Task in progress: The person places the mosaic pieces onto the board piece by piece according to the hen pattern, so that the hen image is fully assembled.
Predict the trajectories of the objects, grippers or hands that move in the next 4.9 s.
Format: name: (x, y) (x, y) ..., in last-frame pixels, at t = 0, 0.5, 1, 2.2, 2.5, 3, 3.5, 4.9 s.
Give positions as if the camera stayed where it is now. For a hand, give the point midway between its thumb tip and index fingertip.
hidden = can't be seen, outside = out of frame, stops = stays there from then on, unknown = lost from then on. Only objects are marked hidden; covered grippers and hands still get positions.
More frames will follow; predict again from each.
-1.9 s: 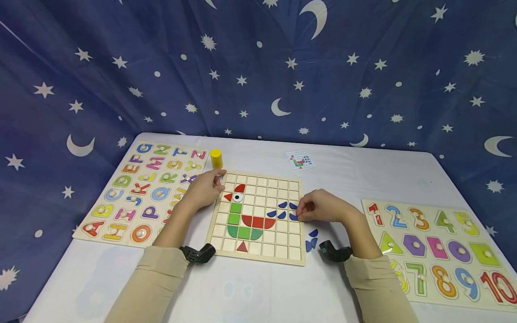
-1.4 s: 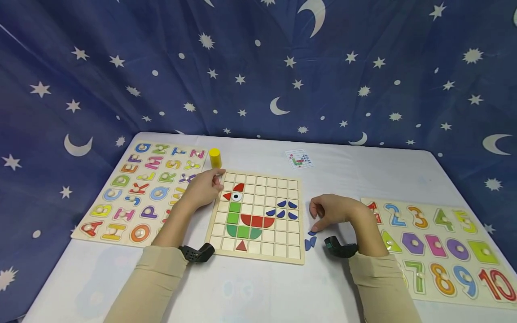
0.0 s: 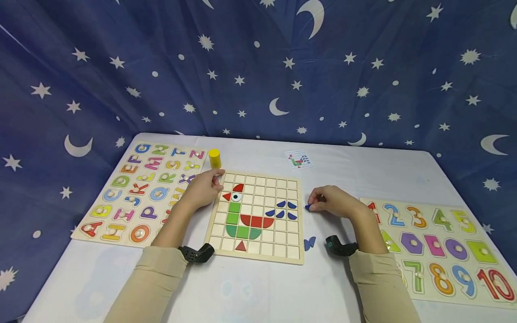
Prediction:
blue half-round mosaic piece: (308, 207) (297, 204) (285, 219) (281, 226) stops
right hand: (309, 208) (298, 205) (285, 218) (282, 226) (281, 226) (281, 226) (297, 221) (304, 207)

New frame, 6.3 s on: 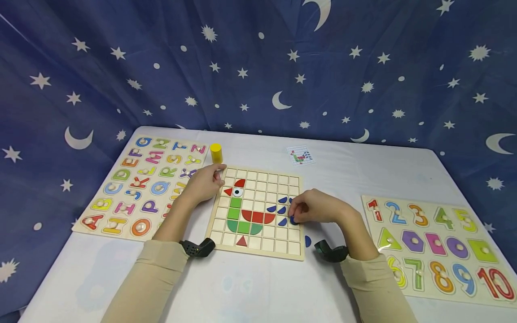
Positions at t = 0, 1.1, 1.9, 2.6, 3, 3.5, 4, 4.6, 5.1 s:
blue half-round mosaic piece: (308, 241) (308, 241) (308, 241) (308, 241) (308, 241) (308, 237) (299, 233) (292, 237) (294, 237)
right hand: (292, 219) (294, 225) (295, 220) (307, 244) (304, 245) (308, 240) (302, 234) (295, 237) (296, 240)

